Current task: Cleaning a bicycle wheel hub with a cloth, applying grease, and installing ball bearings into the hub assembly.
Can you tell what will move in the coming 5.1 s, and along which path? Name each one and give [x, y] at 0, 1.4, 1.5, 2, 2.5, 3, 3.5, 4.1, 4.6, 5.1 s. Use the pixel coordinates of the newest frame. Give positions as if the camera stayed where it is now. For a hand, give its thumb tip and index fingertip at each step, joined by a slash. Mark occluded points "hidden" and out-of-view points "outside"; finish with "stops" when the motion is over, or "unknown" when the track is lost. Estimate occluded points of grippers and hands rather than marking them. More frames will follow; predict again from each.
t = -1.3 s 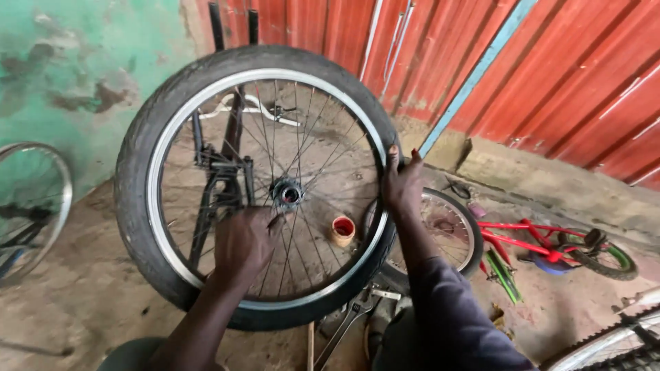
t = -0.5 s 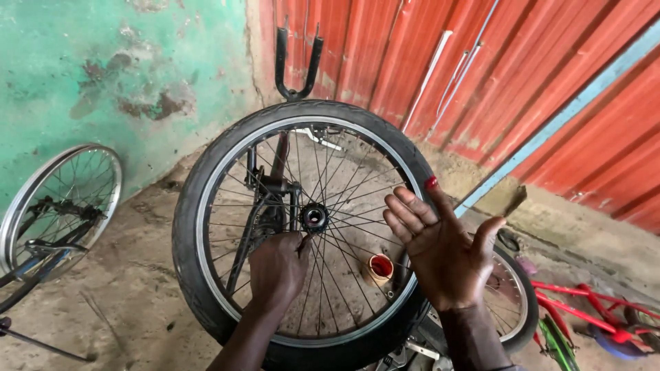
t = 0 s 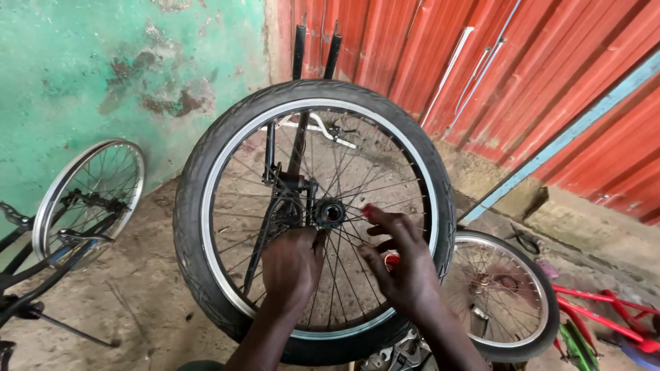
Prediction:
bicycle wheel with thick black tire and black hub: [320, 218] [331, 226] [337, 231] [353, 257] [368, 260] [362, 250] [345, 250] [342, 253] [337, 252] [333, 252]
left hand: [307, 239]/[308, 236] [326, 250]/[320, 252] [330, 258]/[321, 263] [333, 272]/[321, 281] [329, 267]/[310, 279] [339, 272]/[320, 273] [319, 266]/[316, 265] [310, 250]/[314, 259] [307, 250]/[308, 263] [303, 250]/[308, 255]
right hand: [362, 248]/[368, 210] [367, 238]/[367, 214] [359, 250]/[381, 202] [368, 276]/[377, 211] [372, 269]/[393, 227] [361, 260]/[398, 233] [350, 265]/[386, 230] [352, 277]/[353, 244] [346, 279]/[351, 257] [346, 280]/[349, 267]

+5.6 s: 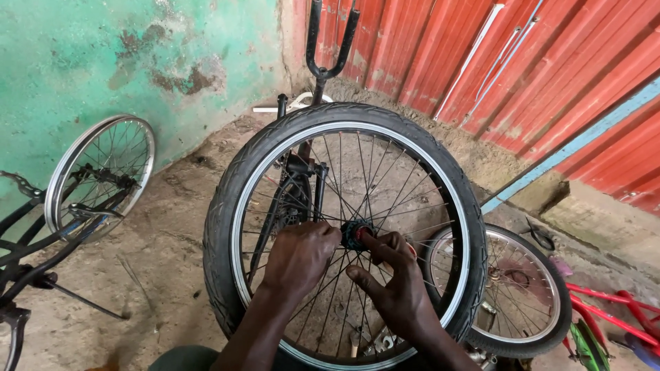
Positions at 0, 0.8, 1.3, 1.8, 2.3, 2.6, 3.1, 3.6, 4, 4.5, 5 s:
bicycle wheel with thick black tire and black hub: [350, 236] [347, 237] [350, 239] [364, 252] [386, 241] [379, 237] [378, 234] [365, 233] [339, 216] [347, 222] [349, 230]
left hand: [320, 233]/[328, 233] [317, 234]/[327, 233] [322, 239]/[328, 245] [325, 244]/[321, 255] [369, 265]/[337, 278] [362, 259]/[338, 273] [365, 254]/[342, 268] [354, 249]/[335, 264] [318, 238]/[308, 242] [318, 237]/[309, 253] [320, 242]/[307, 257]
right hand: [348, 270]/[360, 240] [348, 271]/[360, 239] [386, 252]/[393, 204] [430, 223]/[411, 230] [402, 244]/[428, 208] [395, 245]/[430, 221] [394, 243]/[433, 222] [372, 255]/[410, 223] [357, 268]/[364, 231] [356, 269]/[355, 233] [380, 253]/[392, 219]

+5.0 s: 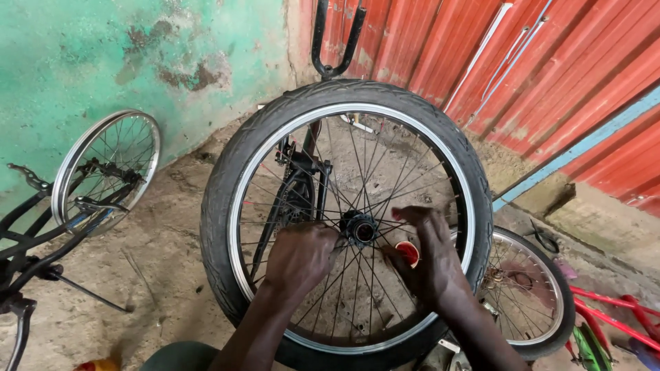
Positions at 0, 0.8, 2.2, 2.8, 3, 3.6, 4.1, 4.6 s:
bicycle wheel with thick black tire and black hub: [352, 227] [360, 251] [367, 245] [346, 244] [344, 243] [331, 253] [327, 250] [320, 253]
left hand: [323, 238]/[309, 252] [328, 260]/[323, 269] [342, 255]/[329, 265] [319, 250]/[315, 262] [317, 248]/[313, 263] [313, 257]/[311, 261] [342, 244]/[325, 248] [339, 247]/[335, 249]
right hand: [383, 249]/[395, 216] [397, 261]/[406, 218] [387, 270]/[399, 225] [381, 284]/[361, 240] [372, 281]/[359, 238] [363, 277]/[367, 252] [372, 233]/[373, 243] [363, 236]/[368, 244]

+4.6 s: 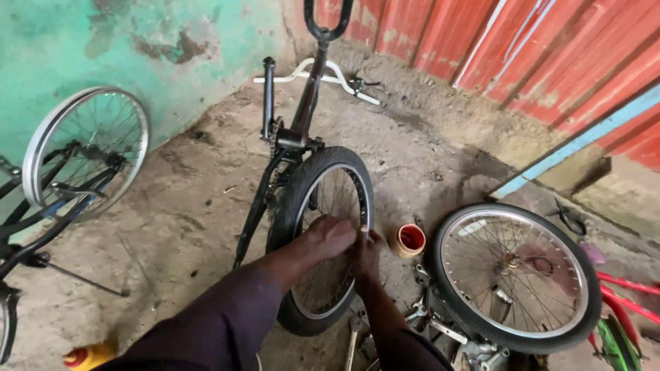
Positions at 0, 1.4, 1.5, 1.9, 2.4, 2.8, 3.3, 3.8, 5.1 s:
bicycle wheel with thick black tire and black hub: [322, 240] [350, 230] stops
yellow bottle with red cap: [91, 357] outside outside [96, 340] [224, 250] [520, 318] outside outside hidden
left hand: [341, 235]/[337, 236] outside outside [115, 344]/[95, 350] [241, 263]/[207, 265] [517, 332]/[488, 332] outside outside [312, 210]/[313, 234]
right hand: [364, 226]/[372, 233] outside/[131, 335] outside/[136, 331] [109, 367]/[112, 303] [234, 275]/[236, 206] [543, 307]/[510, 278] outside outside [368, 240]/[378, 231]

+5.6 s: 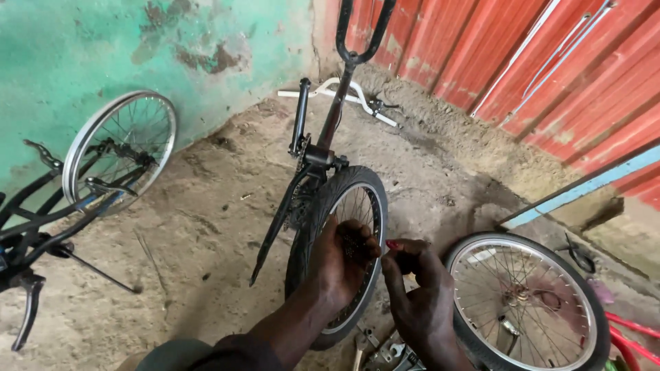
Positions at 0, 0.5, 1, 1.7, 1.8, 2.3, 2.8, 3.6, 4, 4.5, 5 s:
bunch of small steel ball bearings: [352, 245] [350, 246] [352, 241] [362, 248] [360, 247] [350, 243] [347, 244] [351, 248] [360, 255] [363, 256] [368, 265]
left hand: [329, 216]/[356, 227] [330, 217]/[365, 214] [330, 208]/[367, 203] [346, 213]/[382, 212] [343, 212]/[379, 212] [329, 210]/[368, 197] [325, 208]/[367, 197] [336, 214]/[372, 207] [346, 214]/[391, 216] [347, 217]/[390, 217] [354, 219]/[401, 226]
right hand: [385, 265]/[391, 250] [383, 268]/[391, 250] [389, 259]/[405, 242] [434, 242]/[411, 219] [429, 242]/[414, 214] [370, 277]/[400, 241] [397, 259]/[429, 229] [443, 240]/[405, 225] [458, 239]/[419, 225] [471, 238]/[423, 225] [460, 236]/[415, 217]

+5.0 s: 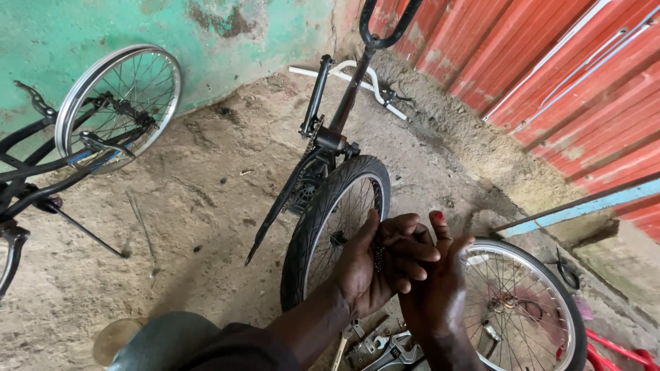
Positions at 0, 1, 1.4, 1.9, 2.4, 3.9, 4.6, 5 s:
bicycle wheel with thick black tire and black hub: [335, 237] [335, 237] [335, 237] [335, 237] [344, 248] [304, 198] [303, 209] [303, 209]
left hand: [368, 209]/[417, 222] [307, 184]/[316, 199] [307, 176]/[316, 197] [283, 164]/[291, 190] [214, 135]/[223, 158] [192, 127]/[197, 151] [241, 159]/[248, 186] [260, 181]/[269, 195]
right hand: [478, 240]/[431, 215] [404, 240]/[411, 240] [382, 253]/[396, 246] [370, 260]/[376, 271] [352, 252]/[360, 256] [316, 212]/[340, 191] [364, 230]/[364, 214] [364, 175]/[354, 183]

